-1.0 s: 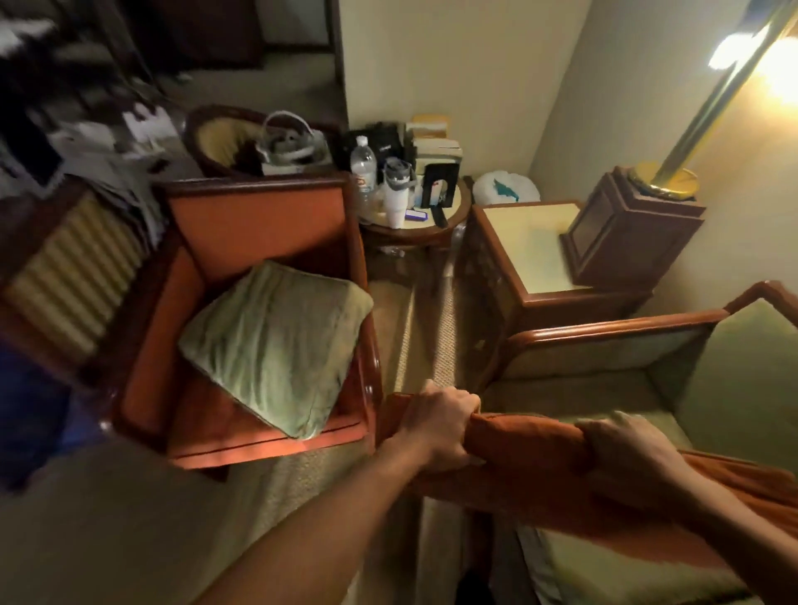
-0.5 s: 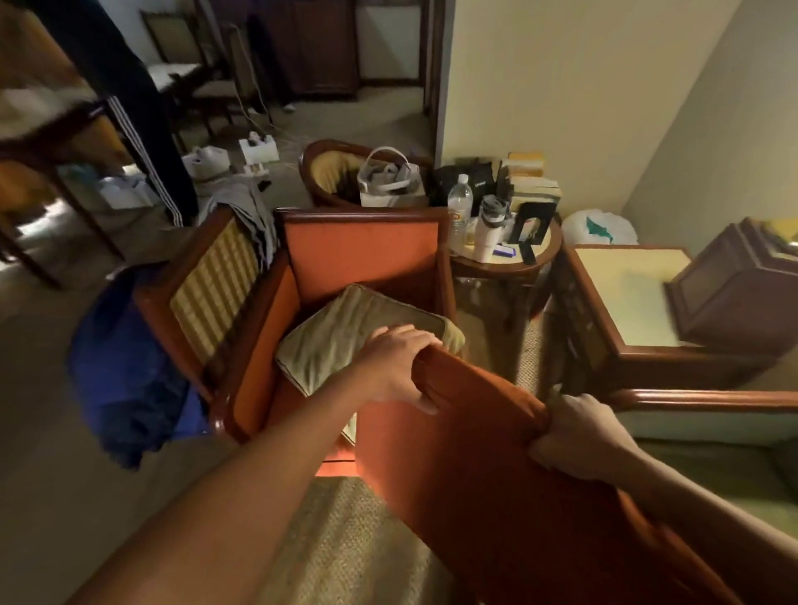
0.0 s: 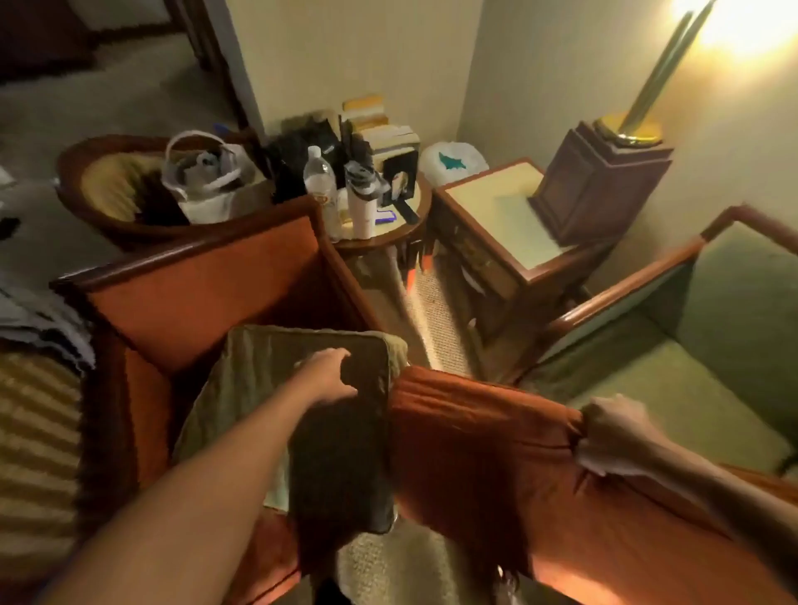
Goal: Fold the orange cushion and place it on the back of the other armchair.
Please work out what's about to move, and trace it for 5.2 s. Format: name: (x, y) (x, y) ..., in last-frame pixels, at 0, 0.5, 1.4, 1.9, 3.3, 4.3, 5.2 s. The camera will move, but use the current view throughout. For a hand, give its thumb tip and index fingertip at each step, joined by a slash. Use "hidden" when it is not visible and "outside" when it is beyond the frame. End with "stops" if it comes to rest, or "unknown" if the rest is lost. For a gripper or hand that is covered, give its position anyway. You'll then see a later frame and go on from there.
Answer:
orange cushion: (574, 499) (509, 529) (555, 593) (415, 545) (344, 358) (336, 362) (247, 299)
green cushion: (305, 424) (306, 409) (296, 466) (224, 527) (214, 466) (144, 505) (155, 480)
left hand: (358, 391)/(346, 351) (372, 356)/(384, 336) (349, 432)/(367, 410) (209, 509)/(243, 479) (157, 532)/(191, 447) (151, 480)/(65, 494) (167, 477)/(68, 489)
right hand: (599, 468)/(610, 451) (526, 480)/(545, 477) (589, 566)/(605, 558) (415, 493)/(438, 489) (230, 421)/(268, 396) (345, 333)/(356, 332) (241, 273)/(208, 250)

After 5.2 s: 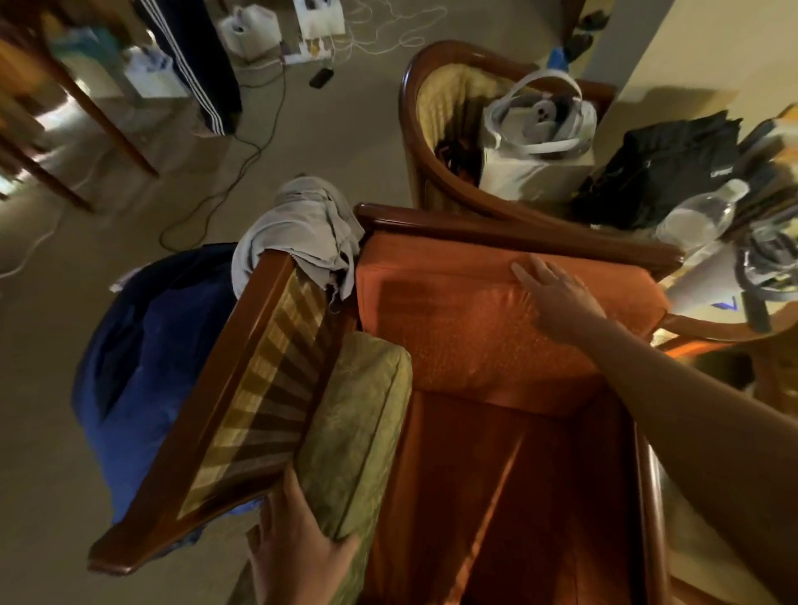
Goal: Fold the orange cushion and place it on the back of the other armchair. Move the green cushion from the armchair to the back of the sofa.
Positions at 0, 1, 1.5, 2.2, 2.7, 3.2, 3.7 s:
green cushion: (339, 468) (327, 505) (335, 586) outside hidden hidden outside
left hand: (366, 538)/(286, 465) (351, 533)/(273, 467) outside/(283, 580) outside unknown
right hand: (536, 315)/(518, 264) (346, 467)/(293, 439) (384, 568)/(367, 520) outside unknown

